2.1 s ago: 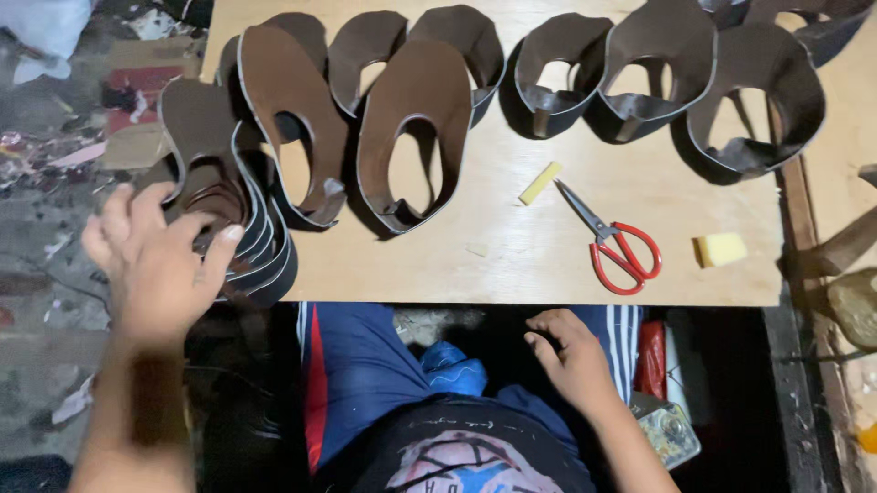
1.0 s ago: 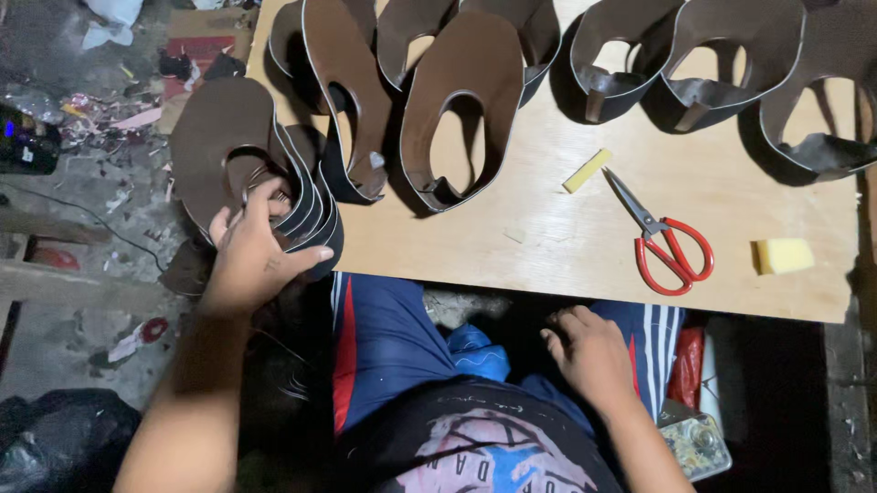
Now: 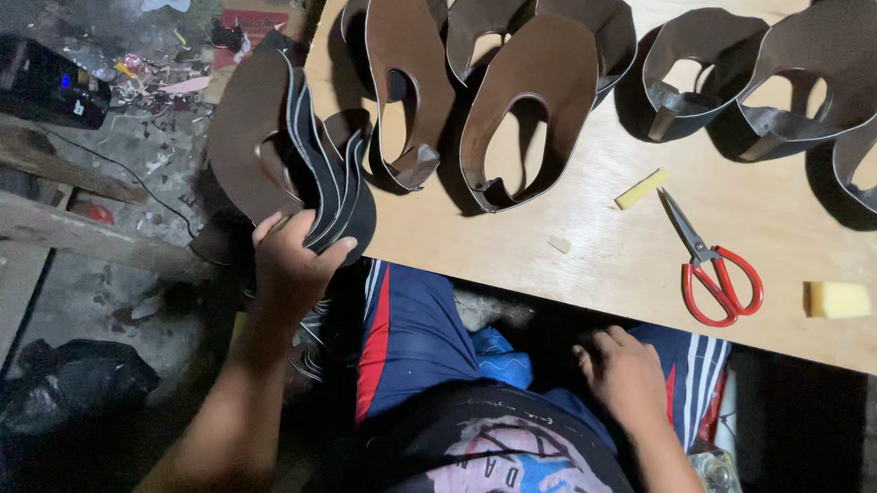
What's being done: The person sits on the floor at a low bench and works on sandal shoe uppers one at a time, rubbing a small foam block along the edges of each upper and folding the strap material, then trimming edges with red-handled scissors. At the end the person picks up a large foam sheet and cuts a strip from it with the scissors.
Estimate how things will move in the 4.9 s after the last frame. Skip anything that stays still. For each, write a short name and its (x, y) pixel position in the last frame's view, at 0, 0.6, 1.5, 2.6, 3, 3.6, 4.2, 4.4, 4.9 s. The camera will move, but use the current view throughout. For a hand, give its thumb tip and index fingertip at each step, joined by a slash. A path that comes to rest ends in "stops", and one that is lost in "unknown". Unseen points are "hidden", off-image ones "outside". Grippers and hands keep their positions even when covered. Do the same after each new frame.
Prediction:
stack of brown shoe uppers: (290, 157) (402, 196) (489, 202) (283, 155) (297, 171) stops
left hand: (349, 245)/(330, 230) (423, 332)/(430, 305) (457, 336)/(469, 317) (329, 241)/(292, 211) (400, 306)/(390, 288) (365, 316)/(362, 305) (332, 316)/(333, 314) (325, 355)/(321, 355) unknown
right hand: (579, 351)/(588, 342) (558, 297)/(574, 240) (565, 321)/(541, 285) (764, 403)/(790, 377) unknown

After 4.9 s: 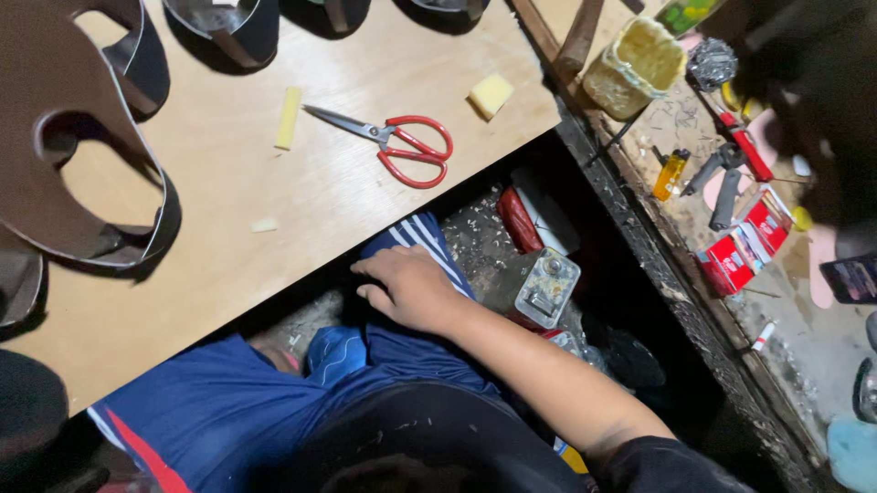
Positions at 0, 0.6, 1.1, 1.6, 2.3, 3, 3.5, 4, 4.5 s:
small yellow foam strip: (288, 118) (288, 118) (288, 118) (288, 118) (288, 118) (288, 118) (288, 118) (288, 118) (274, 204)
right hand: (365, 295)/(358, 272) (414, 256)/(411, 239) (425, 224)/(415, 209) (431, 247)/(417, 235) (402, 290)/(386, 275) (439, 206)/(435, 180) (419, 216)/(413, 189) (303, 159)/(308, 135) (277, 224)/(271, 212)

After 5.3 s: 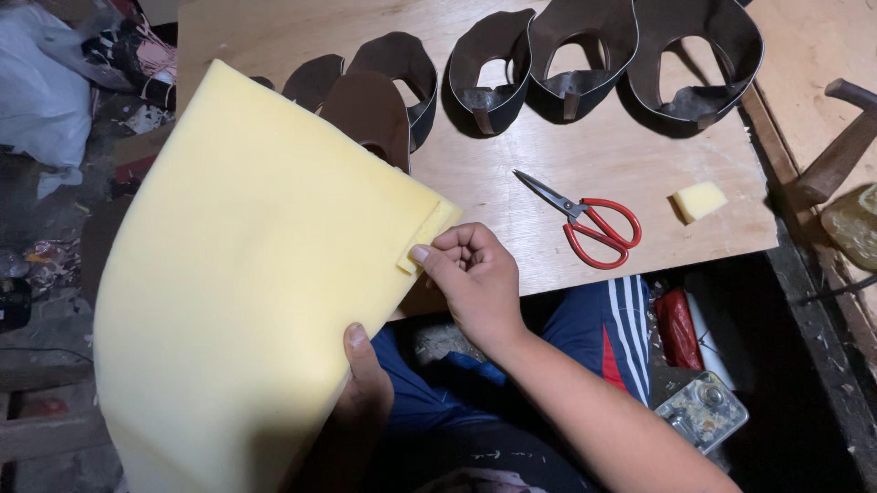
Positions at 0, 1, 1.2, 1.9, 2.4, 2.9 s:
large yellow foam sheet: (254, 274) (240, 277) (241, 278) (252, 285) (253, 283) (276, 281)
small yellow foam strip: (428, 237) (392, 245) (392, 238) (403, 235) (403, 232) (431, 238)
red-handled scissors: (581, 218) (578, 219) (536, 267) (458, 333) (463, 333) (468, 329)
left hand: (358, 329)/(335, 305) (310, 334)/(333, 327) (309, 329)/(341, 328) (322, 325)/(346, 327) (322, 323)/(347, 326) (356, 334)/(350, 320)
right hand: (421, 251)/(435, 248) (596, 253)/(605, 227) (560, 304)/(548, 287) (468, 384)/(463, 344) (469, 376)/(461, 348) (472, 363)/(463, 339)

